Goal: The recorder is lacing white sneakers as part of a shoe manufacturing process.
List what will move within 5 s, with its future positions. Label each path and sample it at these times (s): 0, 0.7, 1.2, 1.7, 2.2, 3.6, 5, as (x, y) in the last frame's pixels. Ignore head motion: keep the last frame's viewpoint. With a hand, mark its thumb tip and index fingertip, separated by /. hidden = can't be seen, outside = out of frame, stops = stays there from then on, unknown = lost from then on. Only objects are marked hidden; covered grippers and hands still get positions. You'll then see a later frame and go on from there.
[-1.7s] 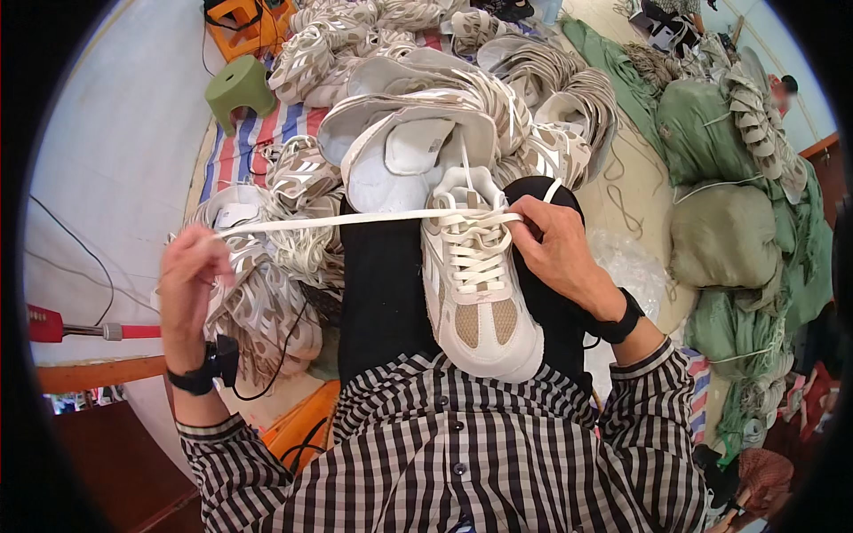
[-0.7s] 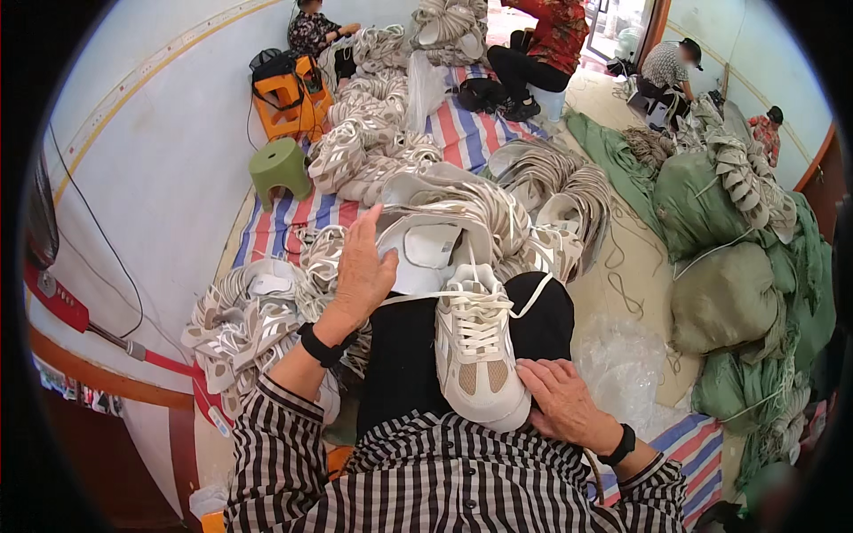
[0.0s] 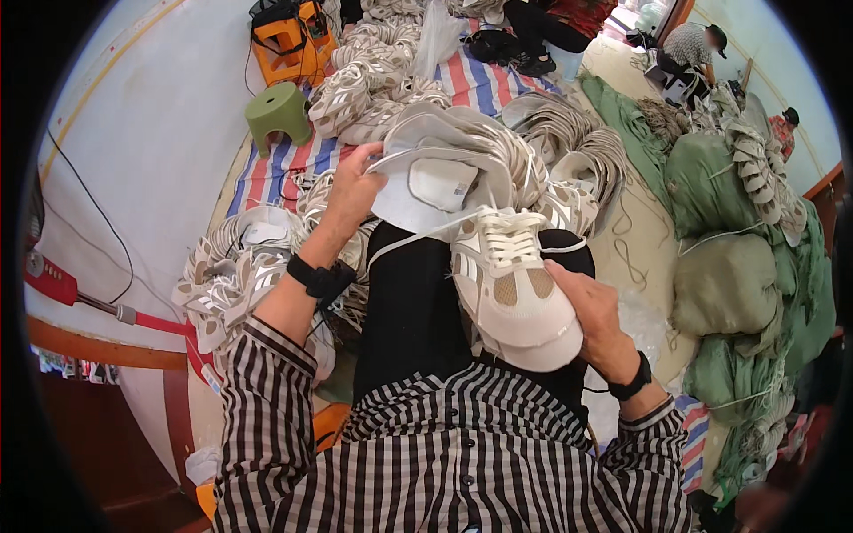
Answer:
bundle of white sneaker uppers: (456, 160) (485, 161) (481, 158) (459, 159) (463, 175) (476, 173) (476, 170)
laced white sneaker upper: (513, 277) (517, 259) (509, 212) (512, 236) (507, 244) (528, 238) (514, 234)
unlaced white sneaker upper: hidden hidden (508, 301) (516, 316) (570, 321) (523, 319) (517, 319)
left hand: (386, 177)/(387, 145) (467, 343)/(504, 284) (441, 247)/(466, 201) (466, 276)/(488, 234) (519, 298)/(530, 257) (387, 280)/(388, 266) (407, 274)/(413, 266)
right hand: (549, 316)/(549, 269) (559, 313)/(550, 257) (565, 307)/(567, 292) (562, 332)/(553, 316) (572, 309)/(580, 282) (558, 329)/(562, 305) (557, 335)/(551, 304)

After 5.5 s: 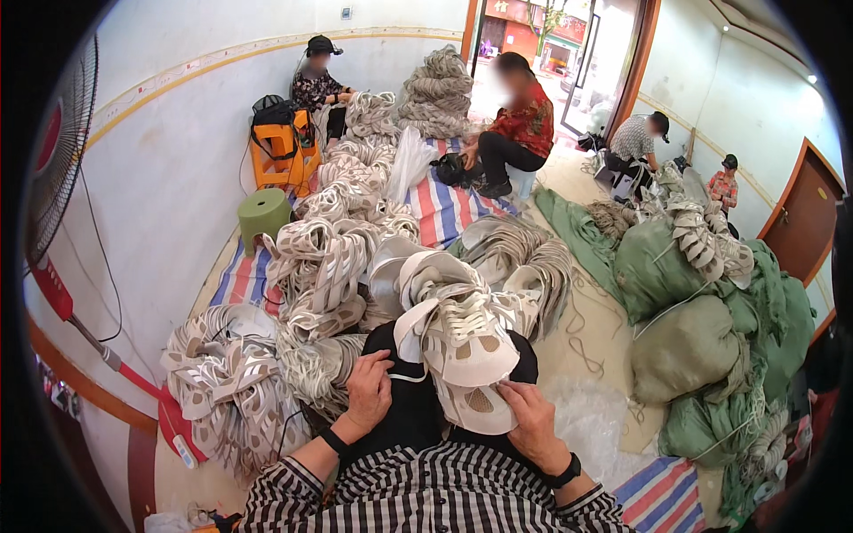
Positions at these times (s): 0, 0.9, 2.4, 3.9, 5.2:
laced white sneaker upper: (472, 336) (473, 333) (410, 297) (457, 358) (459, 361)
unlaced white sneaker upper: (476, 402) (482, 392) (499, 364) (508, 363) (508, 363)
left hand: (384, 374)/(389, 364) (382, 351)/(381, 332) (357, 295)/(364, 282) (389, 279)/(394, 272) (395, 291)/(390, 267)
right hand: (504, 410)/(501, 386) (530, 405)/(514, 375) (543, 390)/(549, 371) (490, 336)/(481, 310) (472, 338)/(481, 315)

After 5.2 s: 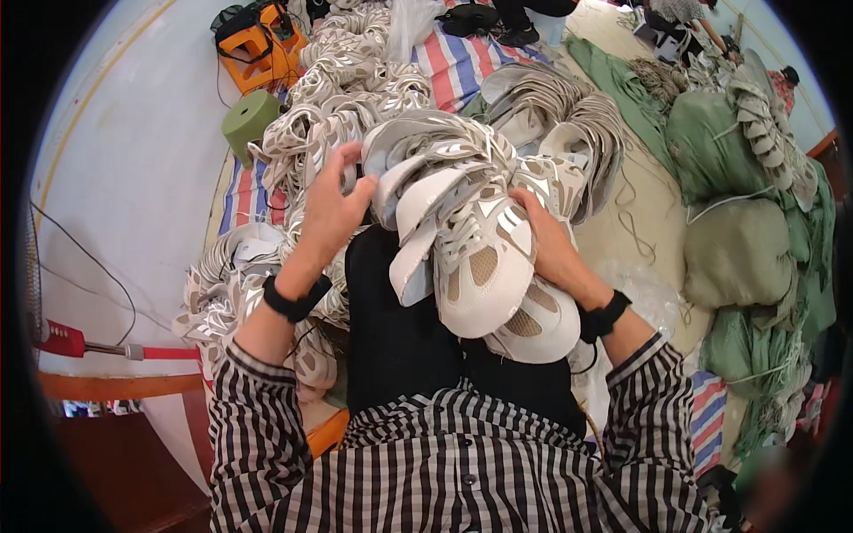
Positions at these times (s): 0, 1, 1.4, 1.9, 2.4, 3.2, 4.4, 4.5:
bundle of white sneaker uppers: (443, 180) (425, 165) (420, 171) (421, 168) (434, 157) (423, 162) (424, 166) (426, 159)
unlaced white sneaker upper: (530, 322) (525, 295) (519, 296) (514, 288) (512, 282) (506, 283) (483, 290) (478, 285)
left hand: (376, 184)/(367, 150) (297, 174)/(315, 144) (435, 289)/(442, 255) (468, 199)/(462, 210) (484, 209)/(487, 214) (470, 225)/(478, 217) (471, 209)/(472, 218) (471, 204)/(472, 214)
right hand: (499, 234)/(510, 196) (548, 247)/(553, 239) (536, 254)/(541, 250) (548, 217)/(550, 222) (484, 213)/(493, 226) (493, 190)/(499, 185) (504, 200)/(507, 205) (508, 202)/(506, 204)

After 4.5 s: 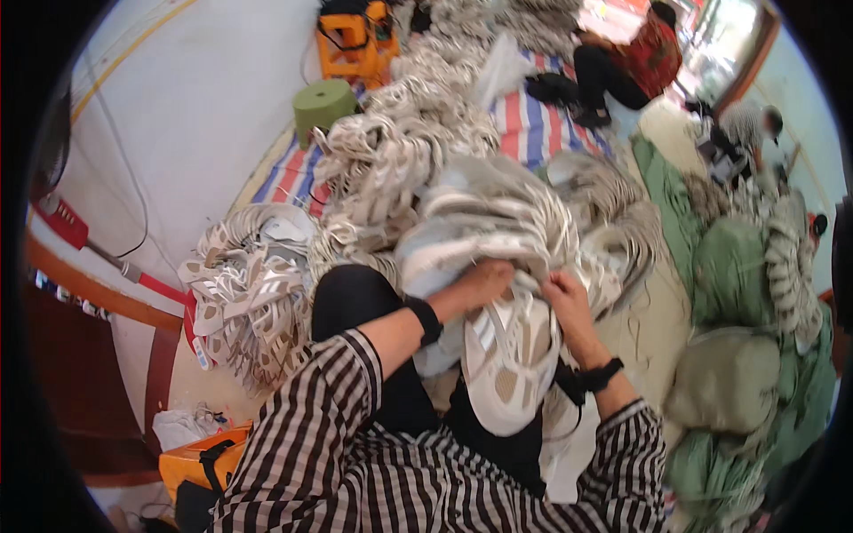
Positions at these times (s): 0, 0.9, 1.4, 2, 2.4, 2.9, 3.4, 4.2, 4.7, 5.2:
bundle of white sneaker uppers: (486, 220) (488, 222) (478, 223) (475, 227) (470, 226) (469, 227) (475, 233) (465, 238) stops
unlaced white sneaker upper: (509, 357) (503, 361) (504, 367) (516, 364) (513, 369) (516, 361) (498, 379) (511, 372) (512, 369) (515, 356)
left hand: (512, 275)/(508, 284) (510, 282)/(510, 280) (505, 283)/(490, 290) (501, 290)/(490, 297) (502, 288)/(492, 294) (507, 284)/(497, 289) (504, 296)/(505, 292) (500, 306)/(493, 308) (491, 311)/(496, 301) (331, 296)/(343, 291)
right hand: (545, 285)/(542, 286) (541, 289)/(530, 285) (520, 287)/(519, 290) (516, 281)/(523, 266) (519, 274)/(529, 258) (519, 255)/(518, 246) (544, 314)/(536, 298) (544, 321)/(539, 313) (548, 314)/(546, 303) (551, 314)/(549, 296)

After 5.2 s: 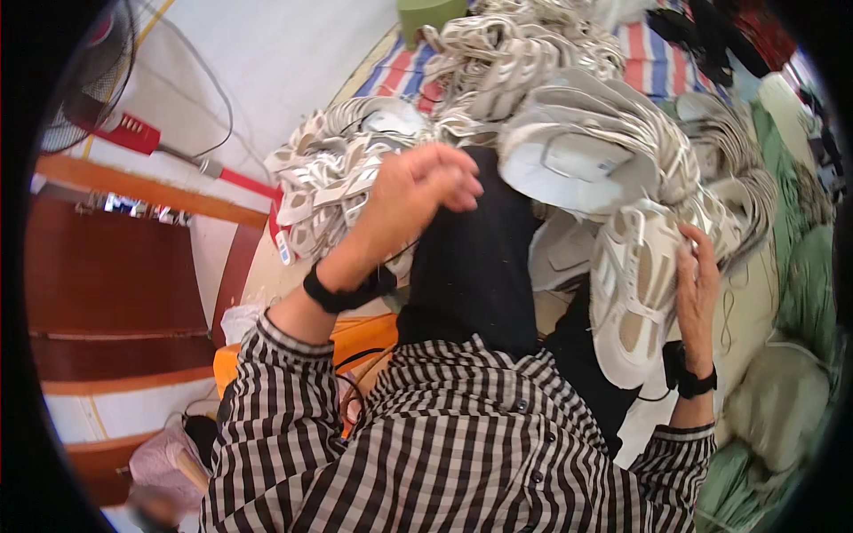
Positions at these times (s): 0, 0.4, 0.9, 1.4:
unlaced white sneaker upper: (637, 290) (648, 293) (659, 301) (658, 309)
left hand: (453, 174)/(468, 171) (352, 165)/(361, 161) (430, 161)/(435, 160) (444, 166)/(439, 164)
right hand: (685, 251)/(684, 232) (697, 260)/(694, 244) (709, 267)/(706, 252) (708, 279)/(705, 263)

